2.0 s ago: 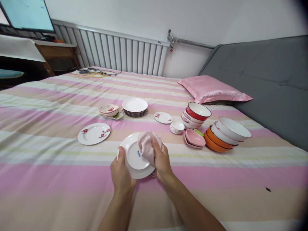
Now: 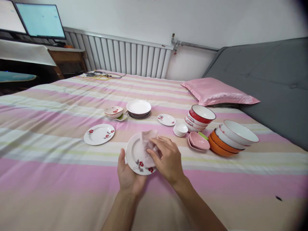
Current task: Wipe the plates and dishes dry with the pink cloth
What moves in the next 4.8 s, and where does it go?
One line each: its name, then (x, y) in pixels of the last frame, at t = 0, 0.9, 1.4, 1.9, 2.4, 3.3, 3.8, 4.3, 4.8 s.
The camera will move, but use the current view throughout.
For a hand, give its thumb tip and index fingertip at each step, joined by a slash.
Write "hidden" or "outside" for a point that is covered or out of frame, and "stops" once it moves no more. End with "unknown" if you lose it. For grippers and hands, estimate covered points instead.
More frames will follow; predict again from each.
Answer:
white plate with red flowers: (142, 153) (136, 152) (132, 151) (153, 161) (144, 154) (147, 159) (133, 152) (153, 154) (156, 161)
pink cloth: (150, 147) (146, 157) (143, 145) (153, 143) (156, 156) (149, 143) (149, 157) (165, 161) (157, 140)
right hand: (150, 149)/(148, 138) (127, 179)/(122, 158) (142, 155)/(141, 138) (153, 146)/(151, 131) (128, 177)/(122, 154) (150, 149)/(148, 134) (132, 170)/(130, 152) (136, 162)/(133, 143) (159, 141)/(156, 129)

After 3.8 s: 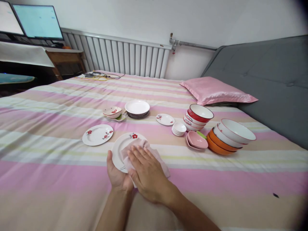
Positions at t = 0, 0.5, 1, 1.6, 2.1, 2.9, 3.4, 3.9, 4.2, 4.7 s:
white plate with red flowers: (130, 152) (149, 154) (151, 161) (119, 150) (127, 152) (161, 116) (163, 117) (164, 118) stops
pink cloth: (147, 157) (162, 161) (154, 140) (148, 155) (153, 166) stops
left hand: (112, 151)/(127, 143) (137, 159)/(140, 145) (139, 152)/(149, 144) (97, 151)/(108, 139) (107, 149)/(118, 139) (105, 149)/(118, 145) (105, 150)/(116, 148) (106, 150)/(116, 148) (105, 151)/(116, 149) (97, 158)/(106, 155)
right hand: (130, 170)/(127, 152) (133, 162)/(130, 143) (156, 141)/(154, 129) (147, 153)/(145, 142) (141, 151)/(144, 162) (161, 117)/(160, 119) unknown

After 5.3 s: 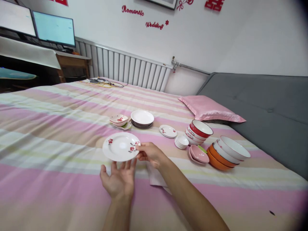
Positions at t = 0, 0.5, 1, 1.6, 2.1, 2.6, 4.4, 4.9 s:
white plate with red flowers: (121, 146) (134, 160) (142, 160) (142, 161) (144, 162) (155, 166) (162, 173) (164, 175)
pink cloth: (157, 177) (157, 177) (161, 177) (168, 154) (169, 158) (180, 165) (156, 186) (160, 186)
left hand: (105, 164)/(117, 154) (116, 160)/(126, 148) (126, 158)/(134, 148) (128, 158)/(136, 149) (129, 158)/(136, 150) (140, 158)/(147, 150) (159, 162)/(162, 156) (170, 164)/(172, 158)
right hand: (133, 146)/(133, 150) (176, 163)/(176, 158) (179, 182)/(182, 180) (190, 149)/(191, 147) (183, 151)/(178, 149) (200, 149)/(190, 144) (165, 190)/(153, 170) (152, 193)/(150, 160)

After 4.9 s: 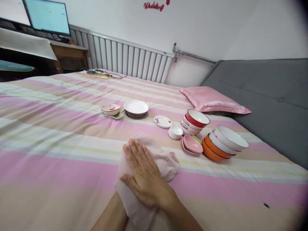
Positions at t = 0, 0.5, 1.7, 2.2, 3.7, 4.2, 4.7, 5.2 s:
white plate with red flowers: (140, 162) (150, 165) (146, 164) (155, 169) (154, 167) (158, 169) (151, 166) (151, 167)
pink cloth: (147, 175) (151, 177) (150, 177) (152, 183) (151, 184) (157, 178) (151, 170) (150, 158)
left hand: (149, 151)/(153, 145) (154, 149)/(161, 143) (126, 164)/(127, 142) (140, 155)/(159, 145) (139, 149)/(145, 136) (147, 156)/(167, 154) (139, 149)/(151, 143) (143, 152)/(148, 146)
right hand: (120, 179)/(125, 146) (140, 152)/(143, 133) (124, 171)/(127, 142) (154, 142)/(152, 132) (142, 153)/(150, 129) (169, 135)/(170, 125) (135, 157)/(135, 141) (150, 142)/(152, 146)

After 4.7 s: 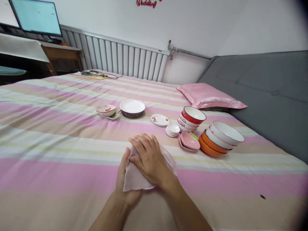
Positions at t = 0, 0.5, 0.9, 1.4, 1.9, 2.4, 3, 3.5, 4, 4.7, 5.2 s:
white plate with red flowers: (146, 166) (146, 167) (139, 162) (137, 159) (140, 169) (130, 157) (132, 159) (133, 159) (127, 156) (142, 161) (142, 172)
pink cloth: (145, 170) (145, 157) (146, 156) (146, 159) (144, 163) (142, 160) (145, 162) (142, 161) (140, 164) (154, 163) (148, 167)
left hand: (133, 150)/(145, 143) (138, 152)/(142, 146) (129, 150)/(136, 143) (127, 152)/(128, 147) (135, 149)/(134, 163) (118, 146)/(123, 150) (124, 144)/(127, 151) (121, 147)/(126, 152) (109, 149)/(117, 152) (132, 148)/(139, 149) (134, 150)/(135, 161)
right hand: (129, 157)/(129, 141) (144, 142)/(148, 145) (147, 139)/(150, 145) (149, 138)/(151, 146) (140, 149)/(148, 151) (141, 143)/(143, 147) (149, 141)/(148, 144) (146, 141)/(150, 148) (145, 144)/(146, 153) (153, 145)/(158, 150) (144, 151)/(151, 155)

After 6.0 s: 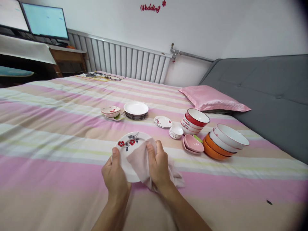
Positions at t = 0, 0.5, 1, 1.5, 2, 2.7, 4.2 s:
white plate with red flowers: (134, 157) (134, 155) (153, 174) (150, 183) (146, 168) (132, 156) (146, 166)
pink cloth: (146, 164) (145, 164) (161, 170) (159, 174) (154, 165) (144, 166) (153, 163)
left hand: (117, 147)/(123, 146) (114, 153)/(121, 147) (138, 150)/(148, 150) (147, 155)/(147, 167) (136, 147)/(139, 158) (112, 150)/(120, 152) (140, 149)/(142, 157)
right hand: (150, 144)/(152, 152) (152, 145)/(152, 153) (157, 153)/(164, 157) (152, 157)/(157, 161) (153, 147)/(157, 153) (148, 147)/(149, 154) (151, 146)/(157, 151)

